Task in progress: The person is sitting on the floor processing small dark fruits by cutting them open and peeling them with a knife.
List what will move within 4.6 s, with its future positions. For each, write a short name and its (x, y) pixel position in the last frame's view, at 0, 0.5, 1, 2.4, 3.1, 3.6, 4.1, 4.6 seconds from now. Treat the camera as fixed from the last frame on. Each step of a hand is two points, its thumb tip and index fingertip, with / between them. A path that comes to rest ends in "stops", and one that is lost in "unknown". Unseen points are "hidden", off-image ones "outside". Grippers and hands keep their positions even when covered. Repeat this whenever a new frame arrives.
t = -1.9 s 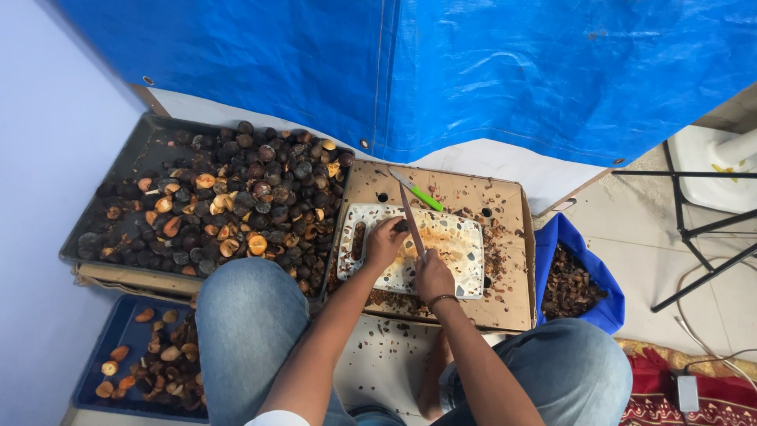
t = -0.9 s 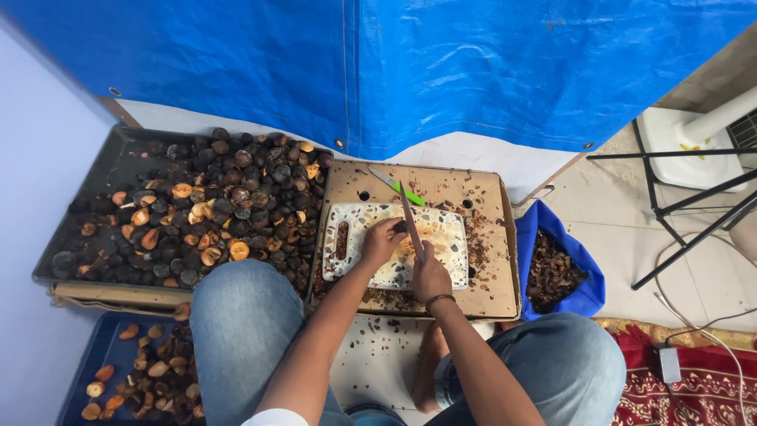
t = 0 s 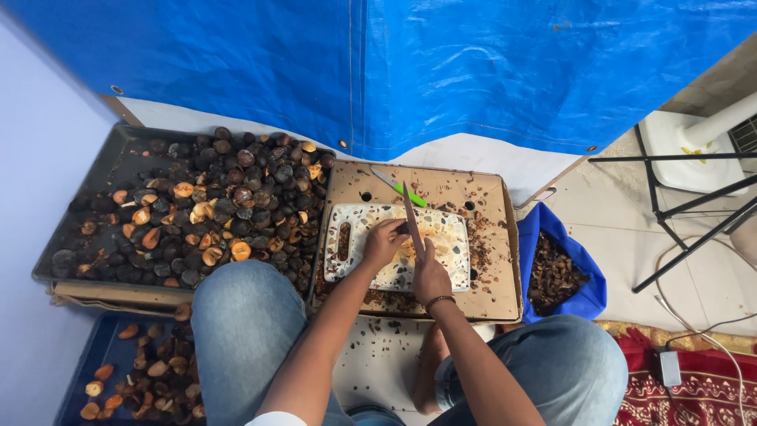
large knife with white handle: (413, 225) (414, 226) (414, 225) (410, 223) (429, 211) (499, 193) (480, 197) (406, 203)
dark round fruit: (402, 227) (403, 228) (403, 227) (402, 226) (501, 228) (468, 231) (435, 234) (401, 237)
left hand: (407, 235)/(405, 219) (408, 237)/(405, 220) (407, 235)/(403, 221) (407, 234)/(402, 221) (401, 229)/(396, 236) (406, 247)/(397, 249) (405, 243)/(398, 245) (402, 244)/(401, 227)
right hand: (421, 259)/(427, 242) (419, 261)/(424, 264) (416, 260)/(422, 265) (417, 258)/(420, 260) (431, 244)/(436, 247) (499, 219)/(508, 204) (495, 226)/(500, 221) (400, 227)/(409, 228)

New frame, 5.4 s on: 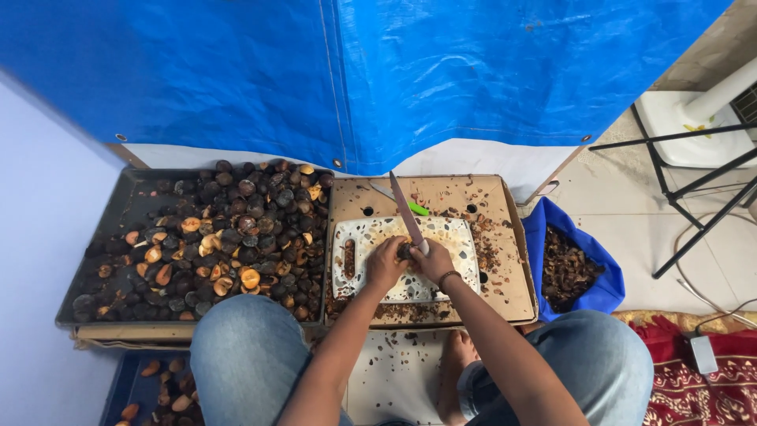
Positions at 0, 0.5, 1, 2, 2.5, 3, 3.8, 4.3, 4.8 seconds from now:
large knife with white handle: (409, 218) (407, 218) (410, 217) (414, 214) (421, 214) (415, 215) (421, 218) (407, 234) (411, 238)
right hand: (406, 252)/(413, 247) (408, 253)/(414, 244) (406, 250)/(415, 247) (404, 251)/(410, 249) (407, 249)/(411, 245) (409, 250)/(412, 246) (411, 249)/(419, 245) (412, 267)/(413, 258) (417, 273)/(419, 245)

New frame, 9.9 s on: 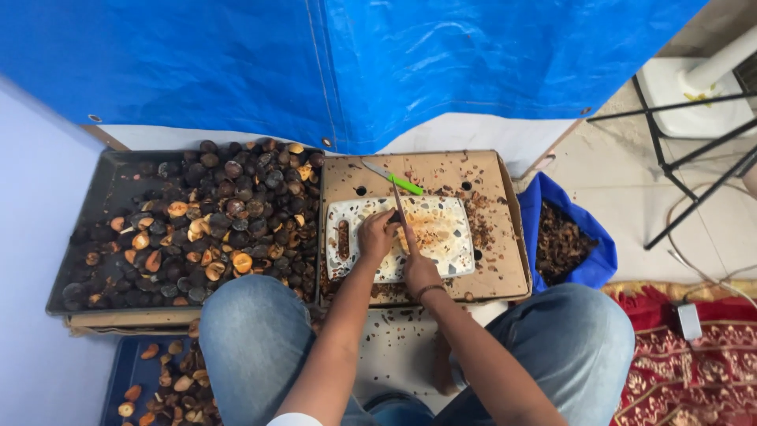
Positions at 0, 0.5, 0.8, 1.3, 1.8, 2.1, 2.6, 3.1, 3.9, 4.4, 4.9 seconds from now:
large knife with white handle: (402, 217) (402, 215) (403, 217) (404, 216) (405, 216) (402, 219) (402, 223) (405, 228) (410, 191) (422, 182) (425, 191)
dark round fruit: (394, 217) (395, 216) (395, 217) (396, 215) (397, 215) (396, 214) (395, 216) (393, 215) (390, 214) (399, 221) (289, 181)
left hand: (398, 222)/(392, 208) (400, 223)/(394, 209) (400, 224)/(394, 209) (398, 221)/(393, 208) (399, 224)/(394, 211) (400, 221)/(393, 208) (400, 225)/(396, 210) (398, 222)/(392, 208) (394, 224)/(396, 201) (407, 225)/(406, 222) (293, 184)/(298, 174)
right hand: (412, 259)/(411, 224) (413, 261)/(412, 226) (412, 260)/(411, 224) (414, 249)/(411, 216) (418, 253)/(412, 218) (414, 251)/(411, 218) (410, 253)/(403, 225) (412, 248)/(416, 215) (401, 223)/(407, 222) (404, 212)/(410, 222) (412, 221)/(419, 226)

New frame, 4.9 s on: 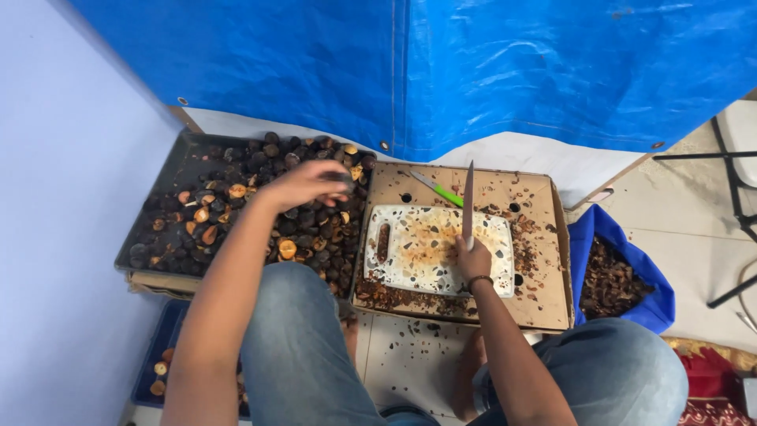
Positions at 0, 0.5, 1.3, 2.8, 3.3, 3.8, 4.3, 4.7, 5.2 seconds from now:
left hand: (342, 185)/(347, 176) (189, 328)/(189, 325) (173, 319)/(153, 326) (345, 209)/(346, 201) (339, 217)/(348, 208) (339, 219)/(361, 209) (325, 204)/(331, 191) (289, 168)/(280, 145) (351, 234)/(338, 224)

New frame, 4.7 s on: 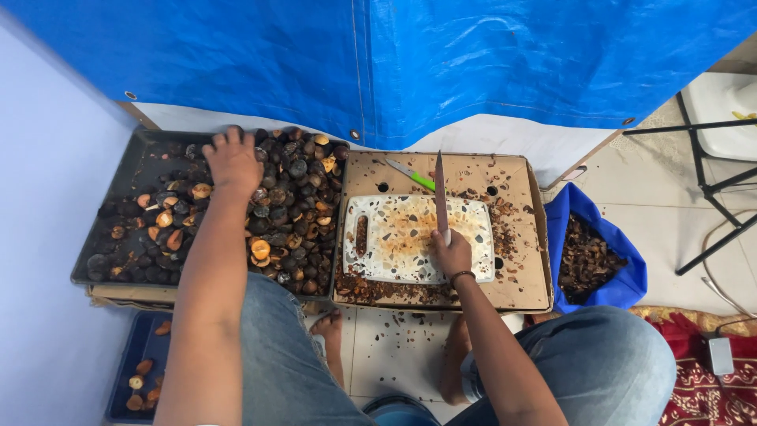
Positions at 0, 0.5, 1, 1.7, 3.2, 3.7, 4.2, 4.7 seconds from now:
large knife with white handle: (441, 201) (441, 201) (448, 203) (437, 214) (422, 216) (419, 219) (416, 219) (430, 206)
pale orange partly peeled fruit: hidden (328, 218) (353, 204) (412, 222) stops
left hand: (258, 163)/(246, 139) (330, 227)/(316, 218) (351, 212)/(349, 208) (413, 232)/(416, 216) (413, 222)/(413, 215) (410, 223)/(411, 218) (409, 226)/(411, 219) (418, 225)/(413, 210)
right hand: (429, 232)/(436, 242) (429, 231)/(435, 241) (435, 230)/(438, 244) (436, 248)/(444, 237) (429, 248)/(429, 219) (426, 253)/(425, 223) (425, 252)/(423, 222) (432, 239)/(442, 221)

